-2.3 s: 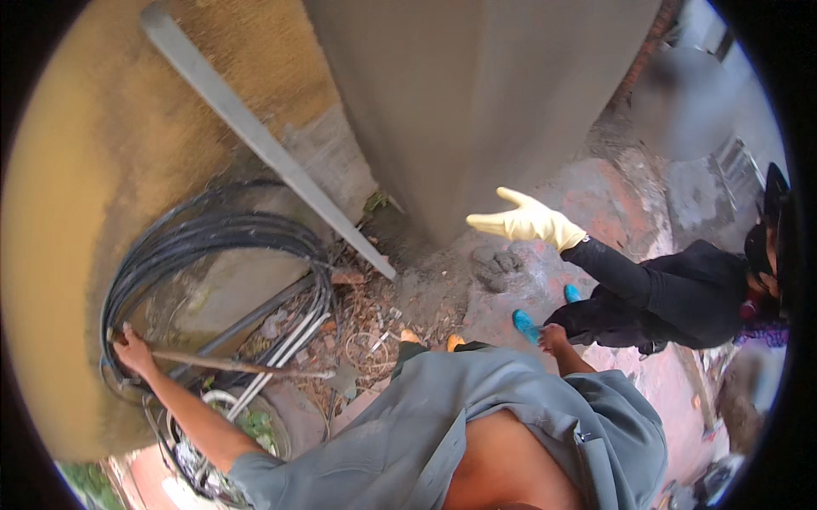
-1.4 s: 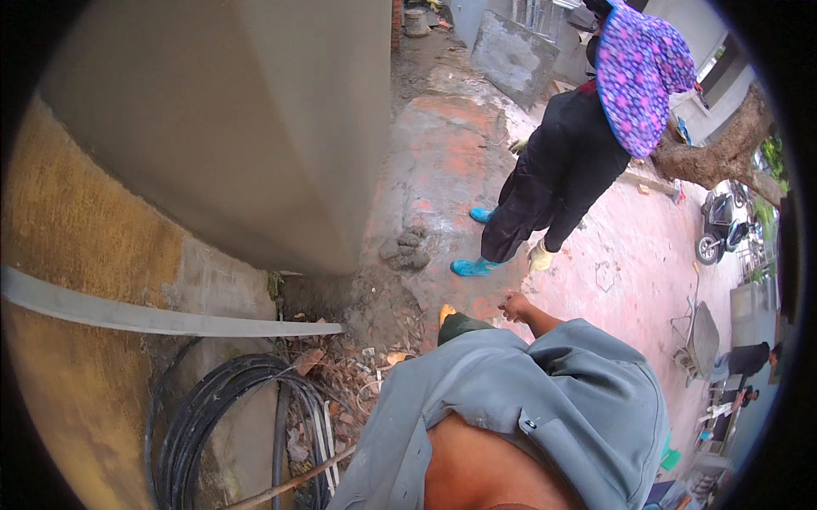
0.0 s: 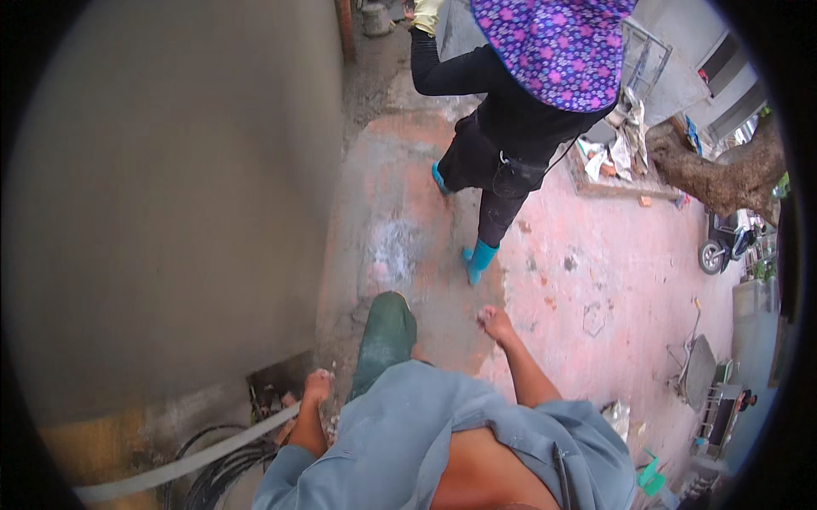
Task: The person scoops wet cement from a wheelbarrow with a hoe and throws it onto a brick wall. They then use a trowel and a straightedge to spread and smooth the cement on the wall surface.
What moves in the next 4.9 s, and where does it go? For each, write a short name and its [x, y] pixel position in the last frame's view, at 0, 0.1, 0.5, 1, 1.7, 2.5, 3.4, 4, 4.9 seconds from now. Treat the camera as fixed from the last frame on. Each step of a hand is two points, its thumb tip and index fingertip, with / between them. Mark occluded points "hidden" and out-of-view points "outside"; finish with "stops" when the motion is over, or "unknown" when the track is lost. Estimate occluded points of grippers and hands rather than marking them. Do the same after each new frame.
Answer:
left hand: [332, 376]/[330, 378] [335, 369]/[332, 366] [323, 238]/[320, 242] [344, 211]/[343, 213] [369, 155]/[365, 159] [363, 85]/[360, 90] [372, 9]/[369, 12] outside/[363, 0] [371, 0]/[363, 4]
right hand: [480, 314]/[479, 320] [479, 302]/[477, 308] [465, 231]/[465, 234] [465, 171]/[467, 175] [441, 72]/[443, 75] [407, 48]/[409, 48] outside outside [392, 2]/[394, 3]

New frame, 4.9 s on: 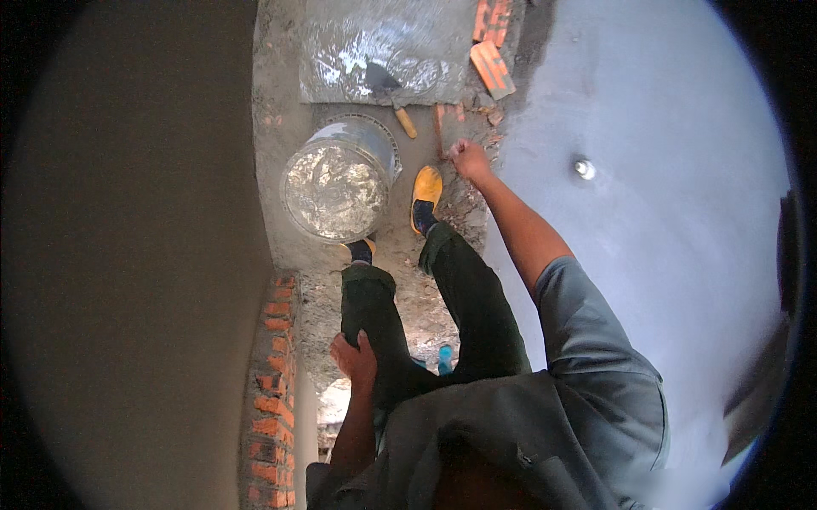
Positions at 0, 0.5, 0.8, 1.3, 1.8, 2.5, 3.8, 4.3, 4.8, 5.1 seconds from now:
pointed trowel with wooden handle: [392, 99] [393, 99] [396, 103] [421, 258] [357, 168] [321, 151] [347, 339] [374, 378] [394, 401] [400, 405]
flat rectangular plastering float: hidden hidden hidden hidden hidden hidden [506, 220] [361, 457] [350, 479] [339, 461]
left hand: [363, 334]/[343, 333] [357, 350]/[340, 350] [358, 347]/[339, 348] [417, 318]/[391, 283] [338, 244]/[327, 222] [324, 222]/[308, 208] [390, 335]/[376, 326] [409, 360]/[401, 355] [416, 377]/[416, 375] [416, 383]/[419, 378]
right hand: [451, 150]/[455, 150] [402, 124]/[413, 116] [403, 130]/[415, 127] [411, 292]/[411, 287] [746, 227]/[746, 190] unknown

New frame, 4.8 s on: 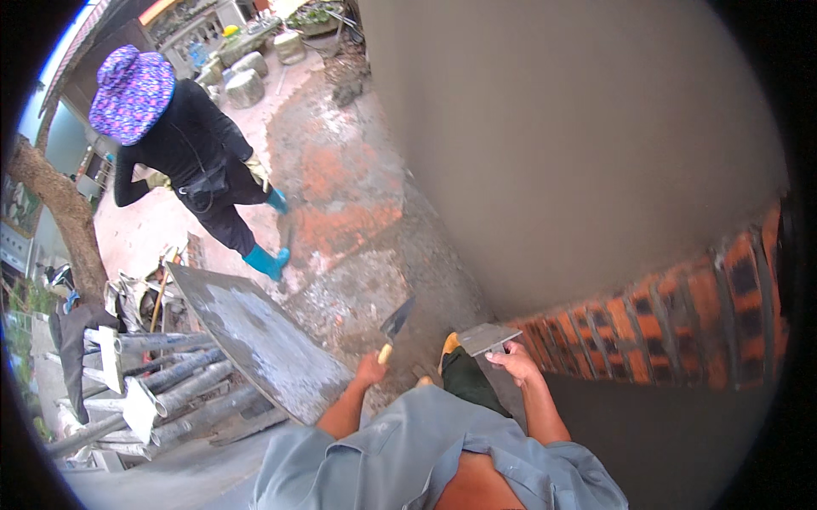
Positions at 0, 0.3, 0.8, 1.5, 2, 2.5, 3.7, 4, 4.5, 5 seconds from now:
pointed trowel with wooden handle: [393, 331] [369, 314] [341, 302] [280, 193] [268, 164] [244, 120] [291, 5] outside outside outside
flat rectangular plastering float: [489, 339] [456, 280] [410, 202] [381, 119] [342, 79] [323, 62] [315, 57] [314, 59] [307, 65] [302, 59]
long aluminium straightedge: hidden hidden hidden [365, 10] [365, 10] [365, 10] [365, 10] [365, 10] [365, 10] outside
left hand: [387, 366]/[380, 358] [371, 347]/[364, 343] [352, 328]/[344, 328] [283, 210]/[278, 212] [271, 175]/[267, 179] [240, 132]/[239, 131] [288, 14]/[289, 13] outside outside outside
right hand: [487, 357]/[489, 346] [456, 294]/[465, 285] [415, 213]/[421, 210] [382, 126]/[389, 130] [340, 85]/[347, 89] [322, 65]/[329, 70] [315, 59]/[319, 64] [315, 61]/[316, 65] [303, 67]/[306, 71] [298, 59]/[299, 63]

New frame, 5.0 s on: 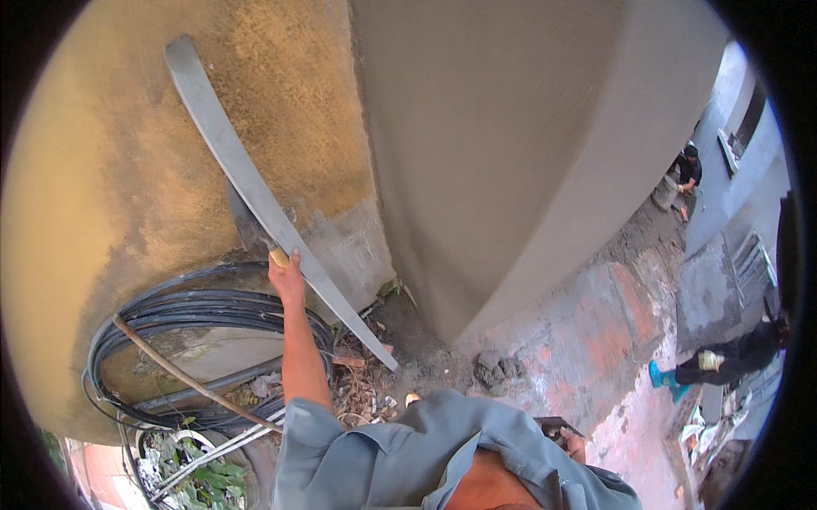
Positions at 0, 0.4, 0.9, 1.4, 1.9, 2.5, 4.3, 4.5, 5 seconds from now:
pointed trowel with wooden handle: [257, 232] [268, 204] [327, 125] [346, 131] [347, 136] [344, 134] [339, 133] [339, 134] [354, 148]
flat rectangular plastering float: [555, 426] [555, 438] [543, 460] [533, 478] [529, 479] [519, 472] [522, 461] [523, 460] [532, 455]
long aluminium straightedge: [266, 210] [296, 204] [359, 175] [368, 160] [359, 137] [351, 131] [341, 151] [342, 154] [352, 167]
left hand: [295, 253]/[284, 245] [318, 234]/[307, 226] [365, 164]/[357, 154] [381, 165]/[374, 156] [378, 163]/[371, 156] [377, 168]/[371, 161] [370, 164]/[365, 162] [371, 166]/[364, 163] [386, 181]/[378, 175]
right hand: [561, 431]/[559, 429] [562, 442]/[558, 440] [546, 467]/[546, 464] [533, 484]/[535, 483] [526, 488]/[529, 485] [518, 481]/[520, 478] [519, 469]/[522, 468] [520, 468]/[523, 467] [529, 463]/[531, 461]

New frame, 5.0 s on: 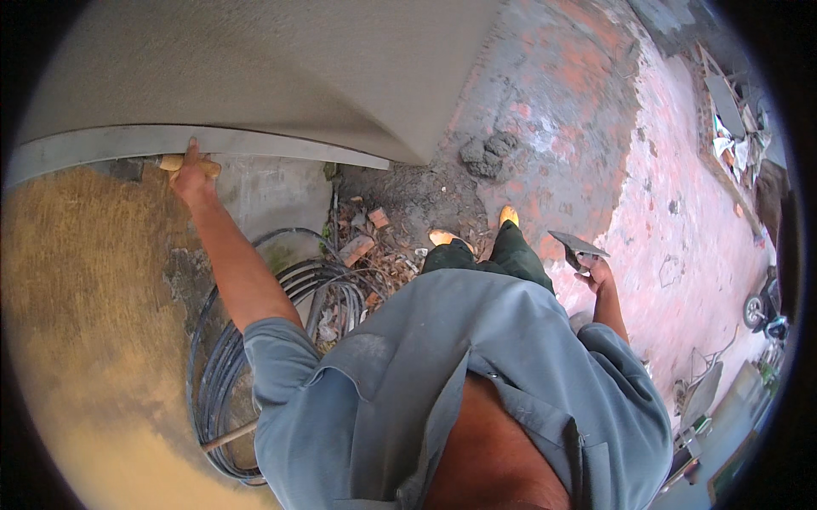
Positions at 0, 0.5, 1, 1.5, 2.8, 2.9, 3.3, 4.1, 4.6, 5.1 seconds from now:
pointed trowel with wooden handle: [143, 166] [154, 330] [234, 385] [226, 424] [504, 292] [521, 269] [574, 299] [522, 239] [446, 167] [467, 166]
flat rectangular plastering float: [578, 245] [587, 233] [584, 205] [585, 221] [614, 242] [618, 244] [619, 252] [588, 216] [552, 175] [535, 182]
long aluminium straightedge: [188, 139] [193, 296] [247, 362] [267, 367] stops
left hand: [195, 144]/[186, 146] [199, 303]/[187, 300] [259, 362]/[249, 363] [250, 392]/[245, 394] [487, 332]/[487, 327] [512, 307]/[507, 303] [546, 318]/[546, 309] [507, 264]/[504, 259] [446, 185]/[435, 187] [473, 174]/[467, 182]
right hand: [580, 257]/[581, 251] [591, 242]/[591, 235] [590, 220]/[591, 211] [590, 233]/[591, 225] [617, 262]/[617, 254] [618, 265]/[619, 256] [620, 271]/[622, 263] [589, 237]/[592, 225] [561, 194]/[561, 192] [547, 189]/[557, 187]

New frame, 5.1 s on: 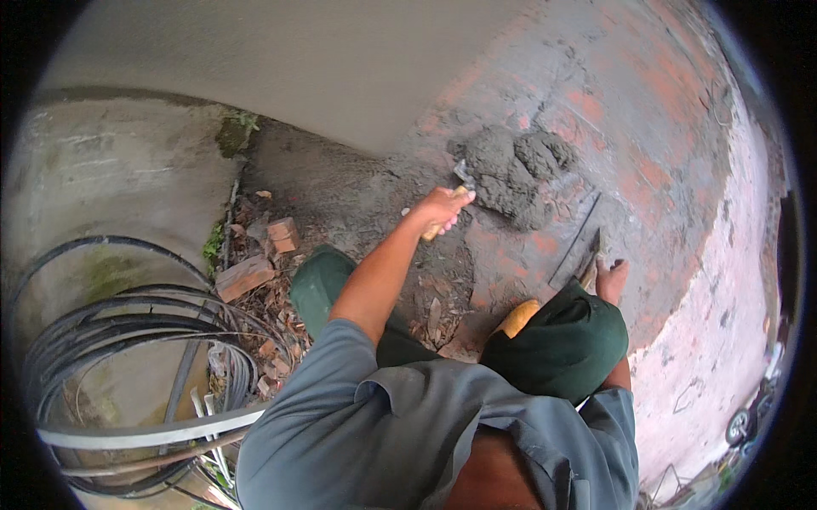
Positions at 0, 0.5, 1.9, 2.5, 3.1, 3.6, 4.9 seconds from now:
pointed trowel with wooden handle: [465, 178] [467, 174] [225, 135] [274, 146] [237, 150] [236, 167] [449, 167]
flat rectangular plastering float: [578, 242] [596, 242] [643, 292] [648, 274] [649, 268] [645, 274] [558, 186]
left hand: [473, 197]/[456, 210] [477, 200]/[464, 213] [232, 158]/[234, 166] [282, 170]/[282, 173] [245, 170]/[240, 174] [245, 193]/[245, 197] [431, 186]/[425, 207]
right hand: [595, 261]/[612, 261] [615, 247]/[610, 253] [651, 294]/[644, 298] [638, 301]/[652, 295] [647, 308]/[653, 304] [641, 299]/[646, 293] [581, 176]/[571, 195]

